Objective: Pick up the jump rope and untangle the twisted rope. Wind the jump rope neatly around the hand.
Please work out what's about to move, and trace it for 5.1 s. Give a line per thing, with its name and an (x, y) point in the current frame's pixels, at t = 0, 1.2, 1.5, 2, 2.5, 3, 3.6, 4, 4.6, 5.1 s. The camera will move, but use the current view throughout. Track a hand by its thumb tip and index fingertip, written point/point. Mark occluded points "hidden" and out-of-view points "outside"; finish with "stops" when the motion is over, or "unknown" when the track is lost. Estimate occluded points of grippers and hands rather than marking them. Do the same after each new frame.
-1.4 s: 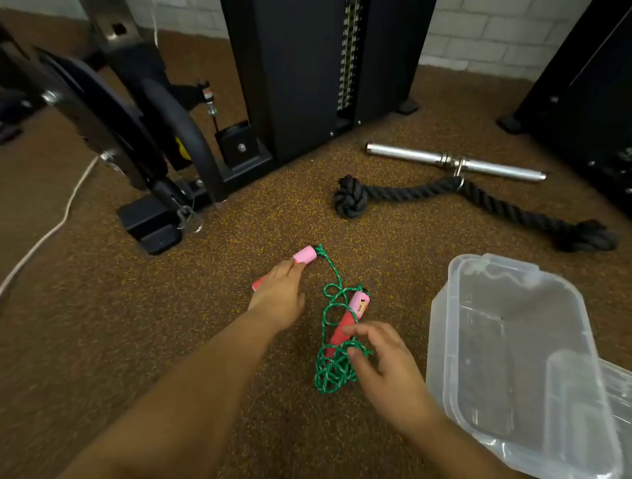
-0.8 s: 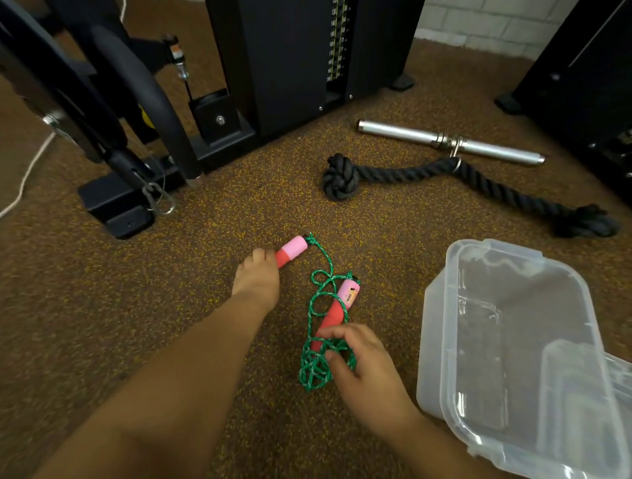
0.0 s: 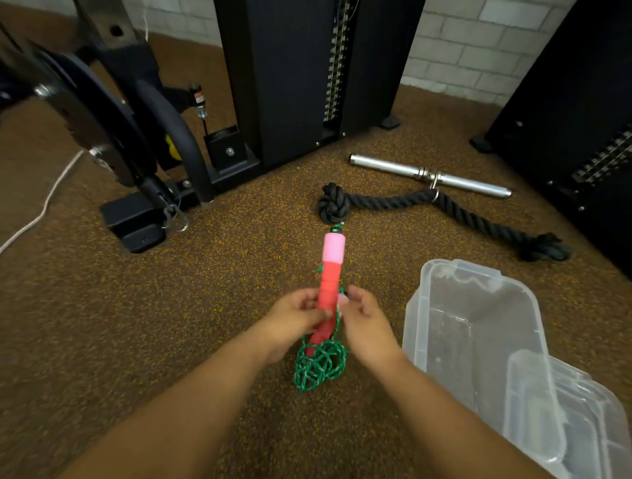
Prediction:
left hand: (331, 317)/(334, 300) (462, 391)/outside (516, 361)/outside unknown

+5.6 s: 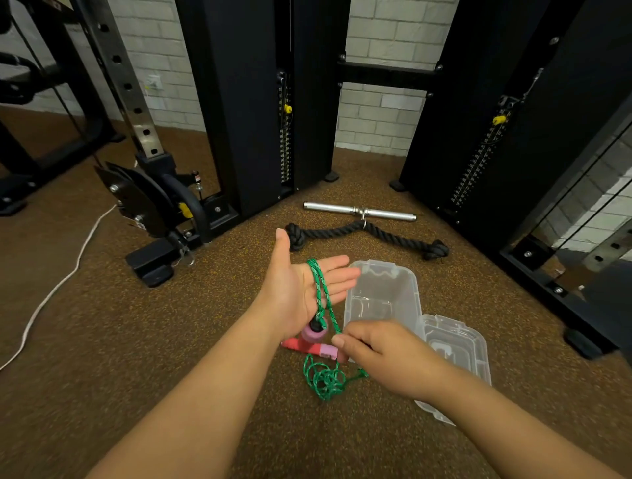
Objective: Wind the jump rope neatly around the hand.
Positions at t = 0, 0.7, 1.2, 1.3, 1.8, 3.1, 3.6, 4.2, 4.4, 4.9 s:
green jump rope with red and pink handles: (320, 326) (327, 350) (326, 341) (332, 338) (329, 322) (318, 318) (327, 330) (329, 318) (334, 327) (332, 332)
left hand: (284, 229)/(351, 264) (318, 223)/(330, 294) (368, 263)/(352, 306) (377, 262)/(362, 311) (358, 241)/(342, 289) (323, 233)/(352, 247) (349, 248)/(381, 266) (345, 251)/(359, 241) (353, 243)/(390, 290) (364, 255)/(385, 290)
right hand: (332, 336)/(340, 360) (358, 290)/(341, 324) (358, 296)/(360, 311) (362, 289)/(365, 306) (371, 289)/(371, 306) (357, 334)/(369, 327) (375, 285)/(357, 288) (345, 311)/(344, 320) (371, 281)/(369, 293) (384, 270)/(368, 276)

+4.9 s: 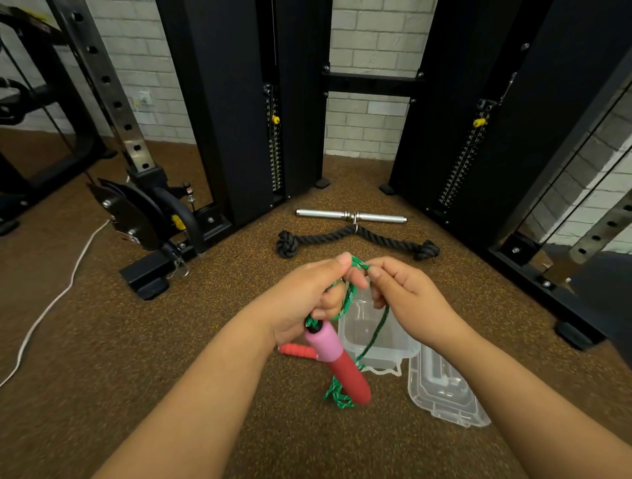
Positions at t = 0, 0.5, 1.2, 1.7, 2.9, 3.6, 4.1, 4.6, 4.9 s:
green jump rope with red and pink handles: (320, 331) (316, 303) (309, 333) (313, 302) (276, 295) (295, 318) (307, 306) (323, 297) (328, 297)
left hand: (347, 256)/(368, 288) (309, 238)/(322, 234) (347, 263)/(365, 294) (310, 231)/(340, 234) (273, 216)/(284, 241) (321, 237)/(320, 265) (301, 234)/(336, 239) (333, 248)/(348, 253) (340, 248)/(350, 321)
right hand: (368, 270)/(353, 276) (328, 323)/(340, 339) (371, 272)/(352, 273) (355, 289)/(347, 311) (361, 295)/(345, 302) (353, 306)/(341, 270) (345, 301)/(334, 315) (335, 293)/(334, 309) (356, 268)/(361, 283)

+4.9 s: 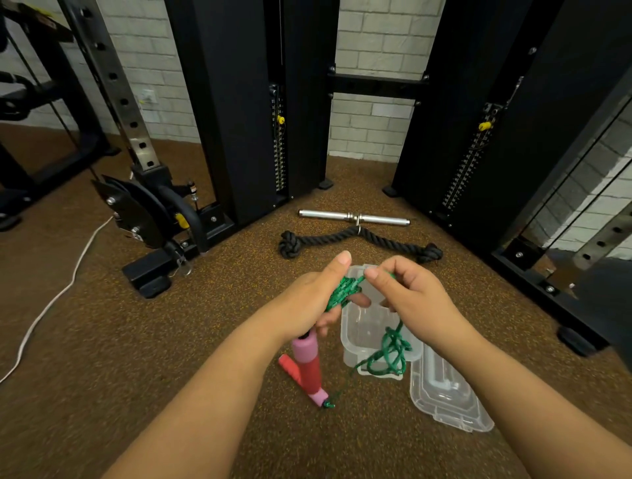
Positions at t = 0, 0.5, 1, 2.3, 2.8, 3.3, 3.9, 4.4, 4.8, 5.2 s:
green jump rope with red and pink handles: (336, 298) (316, 328) (322, 315) (304, 314) (298, 309) (313, 298) (313, 337) (307, 322) (313, 297) (325, 307)
left hand: (349, 249)/(359, 323) (342, 238)/(337, 304) (334, 242)/(353, 264) (329, 248)/(349, 274) (318, 237)/(338, 263) (312, 240)/(343, 244) (366, 285)/(351, 314) (336, 247)/(345, 275) (312, 230)/(348, 243) (338, 251)/(343, 323)
right hand: (365, 269)/(369, 285) (349, 292)/(343, 290) (367, 287)/(348, 286) (366, 281)/(342, 293) (352, 301)/(351, 304) (334, 312)/(327, 323) (371, 262)/(369, 291) (371, 266)/(358, 284) (343, 312)/(330, 327) (357, 276)/(356, 305)

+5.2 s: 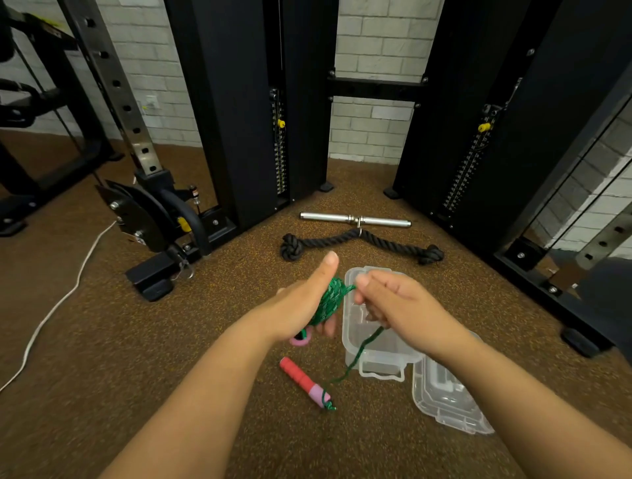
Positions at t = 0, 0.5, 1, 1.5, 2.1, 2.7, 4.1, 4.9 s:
green jump rope with red and pink handles: (324, 308) (326, 312) (315, 287) (329, 307) (330, 295) (311, 278) (323, 293) (322, 259)
left hand: (337, 253)/(343, 324) (339, 264)/(356, 289) (318, 242)/(339, 237) (356, 264)/(345, 321) (327, 235)/(353, 259) (295, 222)/(331, 223) (311, 227)/(344, 243) (334, 246)/(345, 263)
right hand: (355, 278)/(355, 306) (366, 282)/(353, 293) (335, 322)/(323, 336) (369, 275)/(358, 292) (372, 269)/(357, 285) (339, 305)/(332, 326) (352, 287)/(337, 294) (334, 335)/(327, 316)

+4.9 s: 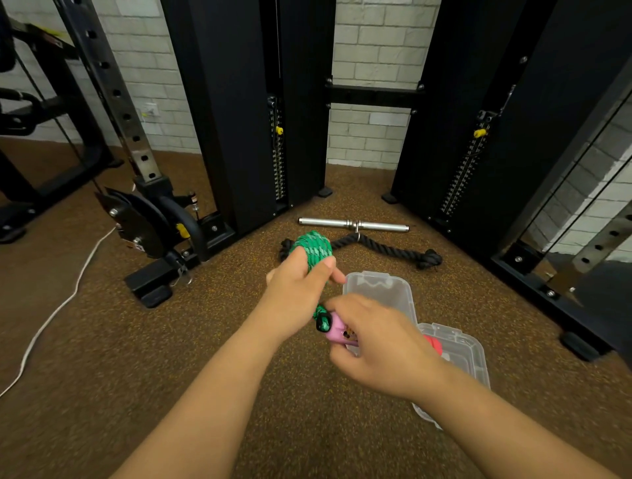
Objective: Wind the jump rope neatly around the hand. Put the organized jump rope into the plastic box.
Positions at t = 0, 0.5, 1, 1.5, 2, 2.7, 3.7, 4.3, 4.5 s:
green jump rope with red and pink handles: (318, 265) (344, 299) (345, 319) (365, 303) (362, 309) (380, 297) (376, 333) (375, 327) (373, 324)
left hand: (330, 252)/(342, 269) (346, 243)/(338, 304) (367, 281)/(360, 299) (357, 273)/(361, 247) (345, 269)/(354, 253) (371, 275)/(378, 265) (373, 315)/(376, 310) (367, 315)/(361, 303) (368, 324)/(354, 312)
right hand: (330, 341)/(323, 322) (348, 319)/(337, 265) (353, 309)/(351, 304) (361, 299)/(357, 285) (350, 361)/(338, 340) (373, 329)/(373, 321) (377, 334)/(379, 333) (379, 329)/(383, 321) (377, 327)/(381, 324)

